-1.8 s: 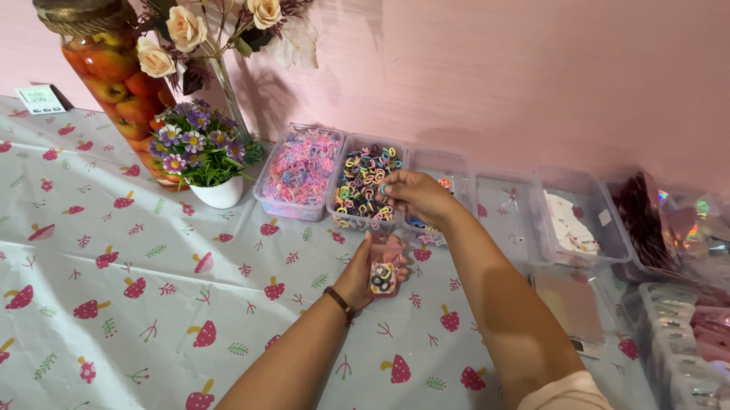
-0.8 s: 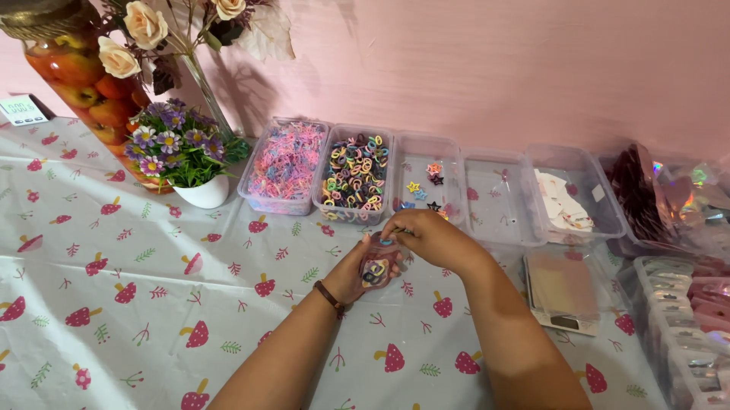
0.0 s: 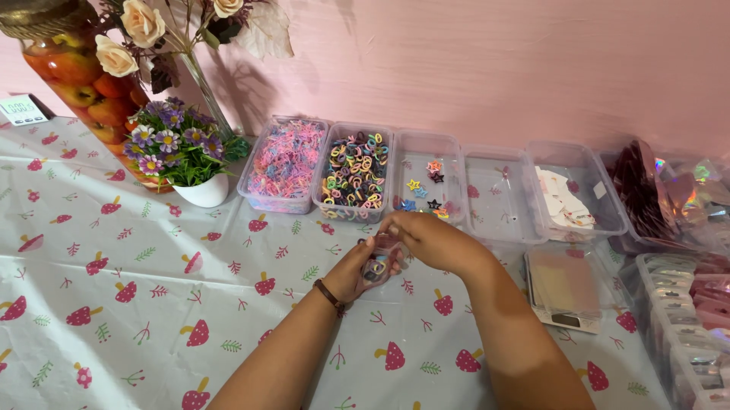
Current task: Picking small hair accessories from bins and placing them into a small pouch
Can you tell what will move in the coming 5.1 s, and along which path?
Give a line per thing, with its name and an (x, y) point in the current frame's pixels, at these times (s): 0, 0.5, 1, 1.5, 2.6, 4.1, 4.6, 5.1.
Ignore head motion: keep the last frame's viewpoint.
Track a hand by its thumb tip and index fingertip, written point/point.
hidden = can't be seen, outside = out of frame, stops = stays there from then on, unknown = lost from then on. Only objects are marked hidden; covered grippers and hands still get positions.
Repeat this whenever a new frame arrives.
bunch of small hair ties, blue and dark: (386, 237) (385, 238) (385, 238) (380, 236) hidden hidden (375, 260) (375, 258)
right hand: (397, 233)/(384, 238) (385, 241)/(390, 254) (387, 253)/(394, 272) (382, 239)/(389, 246) (401, 247)/(390, 249) (394, 247)/(380, 239) (381, 240)/(382, 232) (400, 248)/(383, 241)

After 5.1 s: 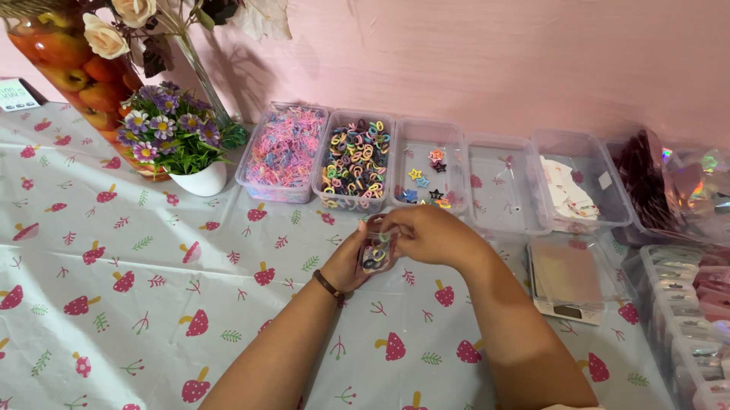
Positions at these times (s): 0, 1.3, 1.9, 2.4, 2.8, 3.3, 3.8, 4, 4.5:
bunch of small hair ties, mint green and mixed: hidden (335, 178) (354, 172) (362, 167) (366, 175) (377, 210) (382, 239) (384, 250) (382, 247)
right hand: (402, 241)/(384, 233) (331, 183)/(322, 172) (353, 176)/(345, 170) (363, 177)/(357, 168) (370, 176)/(366, 170) (383, 213)/(377, 203) (391, 232)/(381, 235) (393, 248)/(381, 243) (395, 237)/(381, 231)

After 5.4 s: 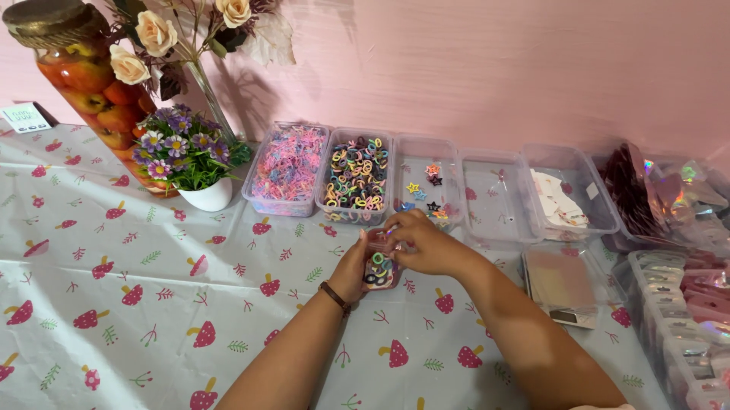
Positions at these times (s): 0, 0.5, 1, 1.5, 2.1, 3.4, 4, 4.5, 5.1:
pink pouch of colorful hair ties: (380, 262) (390, 255) (391, 259) (409, 269) (542, 283) outside stops
pink holographic pouch: hidden hidden hidden hidden hidden hidden hidden (646, 182) (632, 173)
bunch of small hair ties, mint green and mixed: (379, 260) (390, 259) (393, 259) (412, 272) (545, 281) outside outside hidden hidden
left hand: (361, 232)/(393, 237) (380, 237)/(388, 231) (388, 240)/(382, 241) (409, 253)/(409, 250) (462, 290)/(455, 287) (379, 235)/(380, 243) (382, 233)/(381, 246) (379, 241)/(381, 249) (378, 244)/(380, 251)
right hand: (393, 257)/(392, 254) (390, 248)/(389, 244) (398, 244)/(398, 239) (411, 255)/(416, 251) (544, 264)/(540, 257) outside outside (649, 225)/(654, 209) (628, 204)/(629, 194)

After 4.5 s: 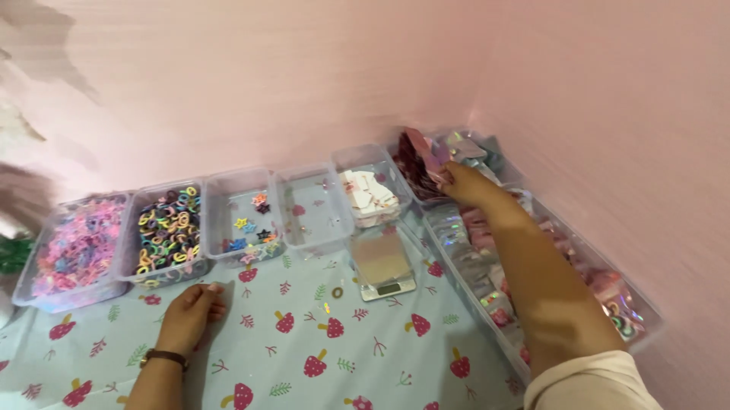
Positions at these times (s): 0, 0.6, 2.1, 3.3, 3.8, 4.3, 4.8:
pink holographic pouch: (425, 155) (422, 150) (244, 325) (251, 333) (255, 318) (250, 317) (245, 315)
left hand: (214, 287)/(222, 293) (216, 290)/(223, 295) (230, 272)/(277, 286) (252, 301)/(273, 300) (239, 296)/(277, 293) (235, 293)/(276, 292) (225, 290)/(266, 286)
right hand: (439, 187)/(440, 173) (427, 174)/(428, 166) (264, 282)/(253, 307) (249, 312)/(257, 314) (367, 184)/(364, 187) (363, 204)/(358, 193) (362, 178)/(366, 173)

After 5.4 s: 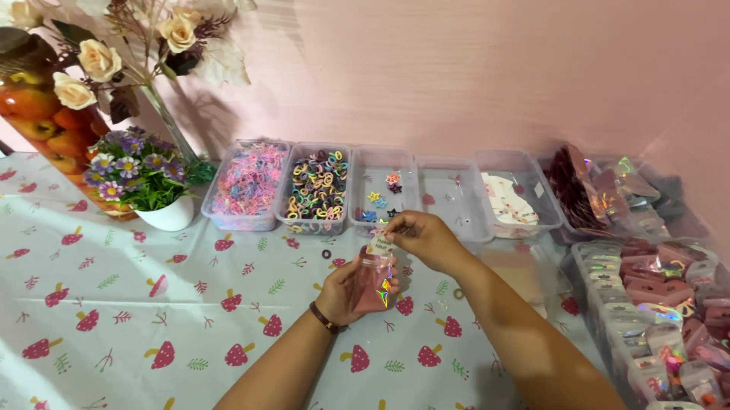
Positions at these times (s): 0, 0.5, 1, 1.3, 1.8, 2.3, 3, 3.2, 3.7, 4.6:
pink holographic pouch: (375, 282) (375, 285) (368, 284) (366, 285) (364, 278) (351, 267) stops
white thank-you card: (381, 243) (378, 268) (365, 276) (363, 279) (362, 275) (350, 264) stops
bunch of small dark hair ties: hidden hidden hidden hidden hidden hidden (319, 189) (323, 193) (331, 193) (333, 218)
left hand: (359, 260)/(392, 261) (364, 260)/(390, 268) (353, 254)/(377, 258) (355, 251)/(382, 261) (338, 252)/(379, 249) (327, 245)/(357, 240) (323, 243)/(362, 235) stops
right hand: (386, 238)/(385, 230) (384, 261)/(380, 258) (372, 264)/(367, 261) (369, 265)/(366, 265) (332, 207)/(329, 205) (319, 205)/(307, 204) (325, 196)/(316, 189) (329, 197)/(321, 192) (335, 200)/(328, 194) (338, 222)/(334, 217)

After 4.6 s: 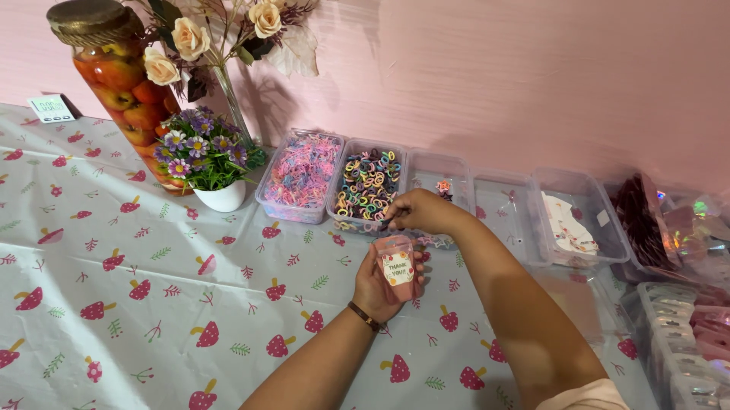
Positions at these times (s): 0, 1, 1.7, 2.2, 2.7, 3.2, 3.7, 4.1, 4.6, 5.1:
pink holographic pouch: (397, 269) (414, 297) (413, 295) (412, 294) (410, 285) stops
white thank-you card: (397, 268) (411, 301) (411, 304) (409, 301) (408, 291) (404, 290) (405, 294) stops
bunch of small dark hair ties: (387, 221) hidden hidden hidden hidden hidden hidden (410, 284) stops
left hand: (373, 244)/(416, 242) (418, 275)/(434, 276) (415, 276)/(433, 271) (417, 275)/(433, 269) (413, 263)/(433, 253) (405, 261)/(423, 253) (407, 266)/(425, 257) (395, 255)/(426, 263) (397, 259)/(426, 259) (386, 250)/(421, 259)
right hand: (392, 227)/(387, 220) (434, 287)/(422, 296) (438, 286)/(424, 292) (433, 287)/(426, 302) (424, 283)/(422, 288) (424, 277)/(418, 289) (425, 279)/(415, 289) (429, 256)/(416, 246) (425, 271)/(407, 270) (418, 275)/(401, 259)

